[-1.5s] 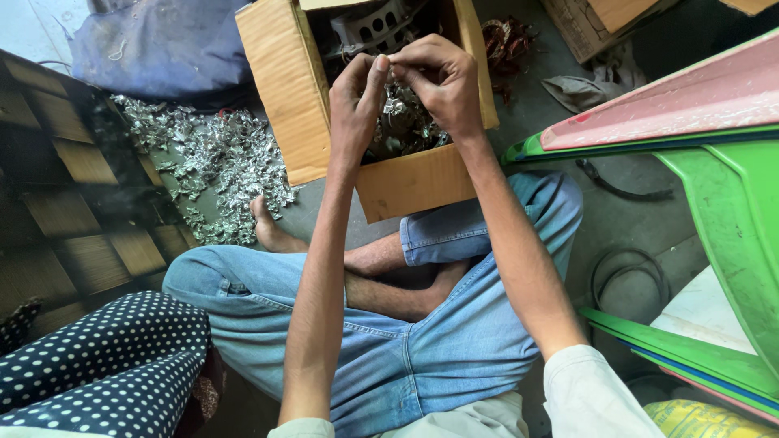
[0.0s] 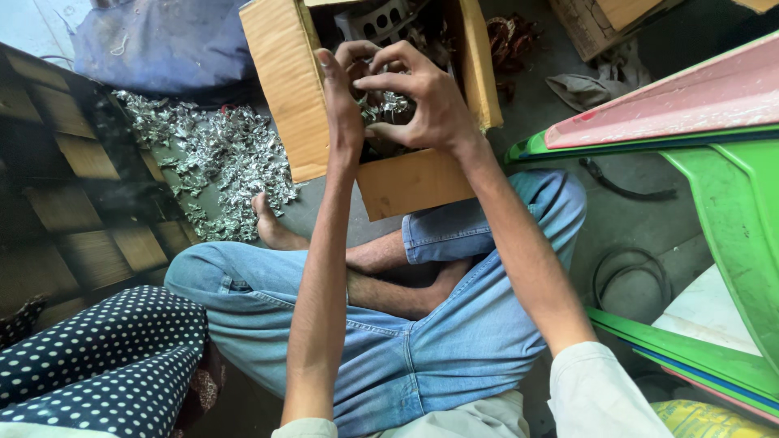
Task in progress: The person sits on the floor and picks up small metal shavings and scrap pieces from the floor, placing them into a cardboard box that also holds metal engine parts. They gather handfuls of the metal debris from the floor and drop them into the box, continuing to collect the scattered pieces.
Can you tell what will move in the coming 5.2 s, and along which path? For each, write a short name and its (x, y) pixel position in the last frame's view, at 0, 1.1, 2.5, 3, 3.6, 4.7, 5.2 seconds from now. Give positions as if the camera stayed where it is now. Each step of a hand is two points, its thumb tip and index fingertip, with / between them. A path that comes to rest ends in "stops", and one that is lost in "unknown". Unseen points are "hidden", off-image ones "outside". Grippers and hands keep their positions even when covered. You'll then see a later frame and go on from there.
handful of silvery metal shavings: (385, 105) (392, 86) (379, 92) (382, 96) (386, 90) (396, 84) (396, 84)
left hand: (321, 56)/(374, 58) (368, 51)/(384, 66) (340, 65)/(394, 52) (321, 64)/(390, 49) (320, 69)/(392, 56) (226, 88)/(173, 68) (236, 126)/(198, 112)
right hand: (374, 125)/(362, 85) (407, 72)/(400, 45) (380, 101)/(383, 86) (388, 95)/(385, 78) (410, 81)/(407, 72) (431, 42)/(433, 47) (432, 43)/(430, 47)

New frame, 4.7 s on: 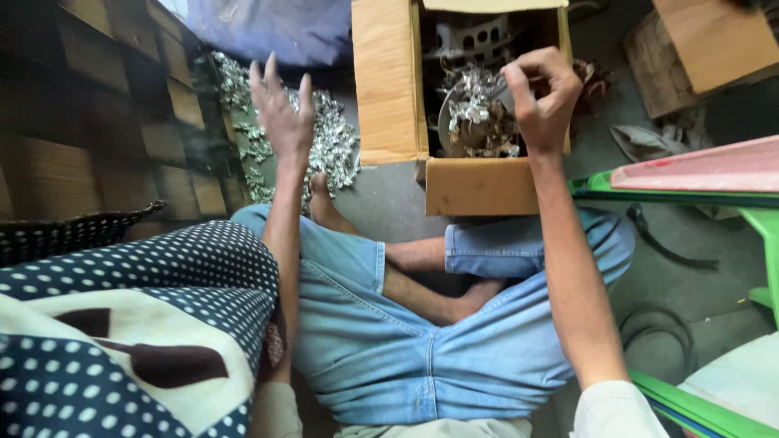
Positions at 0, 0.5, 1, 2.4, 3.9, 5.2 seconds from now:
handful of silvery metal shavings: hidden (293, 123) (278, 131) (294, 127) (461, 87) (469, 89)
left hand: (308, 71)/(267, 44) (304, 108)/(274, 88) (272, 100)/(257, 98) (246, 114)/(265, 89) (460, 47)/(476, 69) (458, 56)/(467, 76)
right hand: (513, 68)/(513, 74) (511, 70)/(507, 74) (523, 54)/(518, 55) (522, 63)/(515, 65) (463, 97)/(472, 90) (501, 81)/(494, 88)

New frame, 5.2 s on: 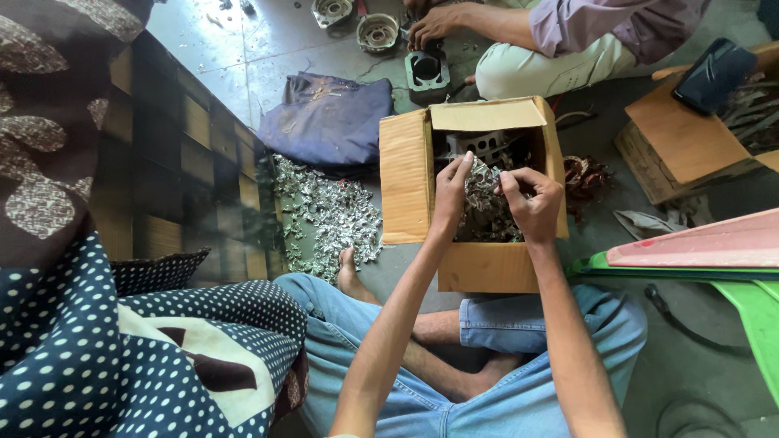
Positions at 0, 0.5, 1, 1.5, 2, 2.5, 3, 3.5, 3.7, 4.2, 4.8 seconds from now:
left hand: (469, 154)/(478, 169) (471, 162)/(478, 178) (484, 165)/(487, 179) (467, 161)/(479, 175) (462, 160)/(477, 175) stops
right hand: (505, 173)/(501, 179) (489, 184)/(495, 184) (488, 184)/(491, 163) (502, 174)/(501, 161) (506, 171)/(507, 167) (509, 173)/(510, 165) (511, 169)/(519, 151) (509, 167)/(505, 161) (508, 169)/(504, 163) (505, 171)/(501, 167) (512, 167)/(509, 162)

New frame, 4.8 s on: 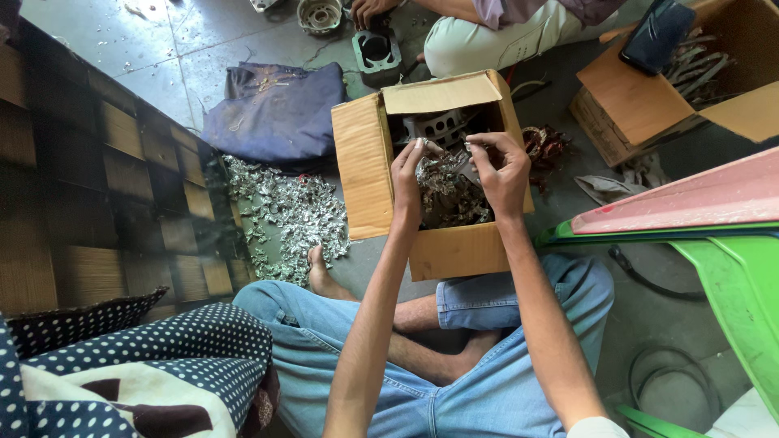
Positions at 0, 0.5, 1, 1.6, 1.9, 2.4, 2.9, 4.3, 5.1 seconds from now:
left hand: (419, 142)/(437, 154) (418, 142)/(436, 154) (418, 142)/(436, 154) (418, 142)/(435, 154) (418, 143)/(435, 155) (417, 142)/(434, 154) (417, 142)/(434, 154) (418, 141)/(435, 154) (456, 160)/(458, 161)
right hand: (473, 144)/(469, 140) (480, 137)/(472, 133) (474, 140)/(473, 131) (481, 141)/(479, 135) (471, 146)/(471, 137) (464, 149)/(465, 144) (467, 149)/(466, 139) (465, 146)/(468, 142) (455, 170)/(442, 147)

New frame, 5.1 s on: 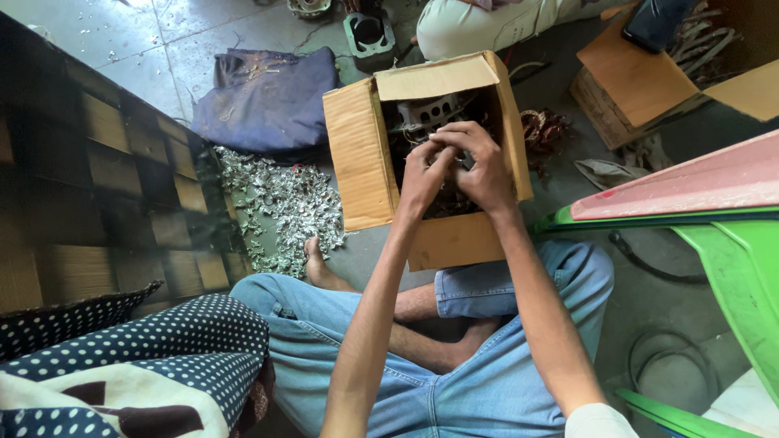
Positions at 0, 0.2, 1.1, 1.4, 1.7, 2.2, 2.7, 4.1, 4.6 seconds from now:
handful of silvery metal shavings: (441, 158) (447, 164) (425, 157) (430, 154) (428, 153) (435, 157) stops
left hand: (453, 146)/(455, 147) (446, 139)/(453, 146) (385, 132)/(432, 133) (382, 131)/(435, 137) (395, 139)/(419, 123) (405, 134)/(448, 137) (405, 135)/(449, 137) (409, 132)/(447, 137) (416, 135)/(447, 135)
right hand: (452, 157)/(439, 133) (459, 139)/(457, 125) (434, 157)/(437, 147) (464, 132)/(459, 127) (437, 150)/(435, 124) (484, 121)/(482, 115) (479, 128)/(471, 130) (481, 128)/(478, 138) (451, 146)/(462, 129)

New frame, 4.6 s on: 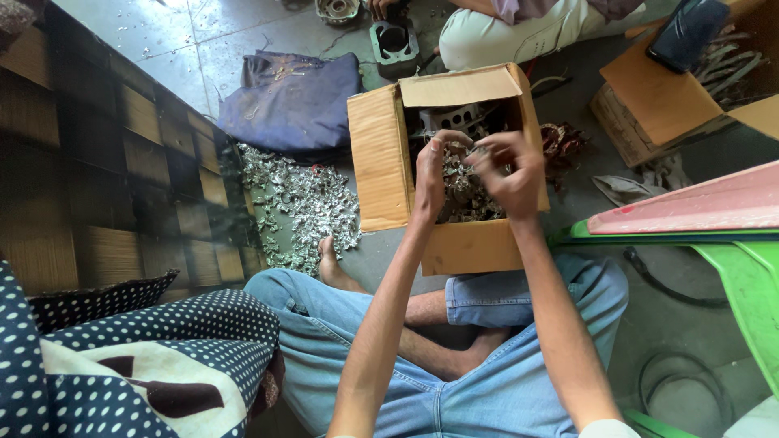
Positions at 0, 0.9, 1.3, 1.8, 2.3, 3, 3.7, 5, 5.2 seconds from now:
left hand: (435, 142)/(465, 144) (428, 136)/(464, 146) (439, 139)/(467, 144) (440, 139)/(466, 144) (443, 138)/(470, 145) (442, 136)/(471, 147) (447, 138)/(466, 147) (435, 140)/(465, 125) (433, 142)/(468, 127)
right hand: (469, 154)/(481, 139) (479, 149)/(482, 145) (450, 174)/(457, 155) (460, 158)/(465, 150) (460, 162)/(464, 154) (475, 146)/(484, 146) (462, 161)/(467, 151) (481, 140)/(490, 133) (450, 172)/(462, 146)

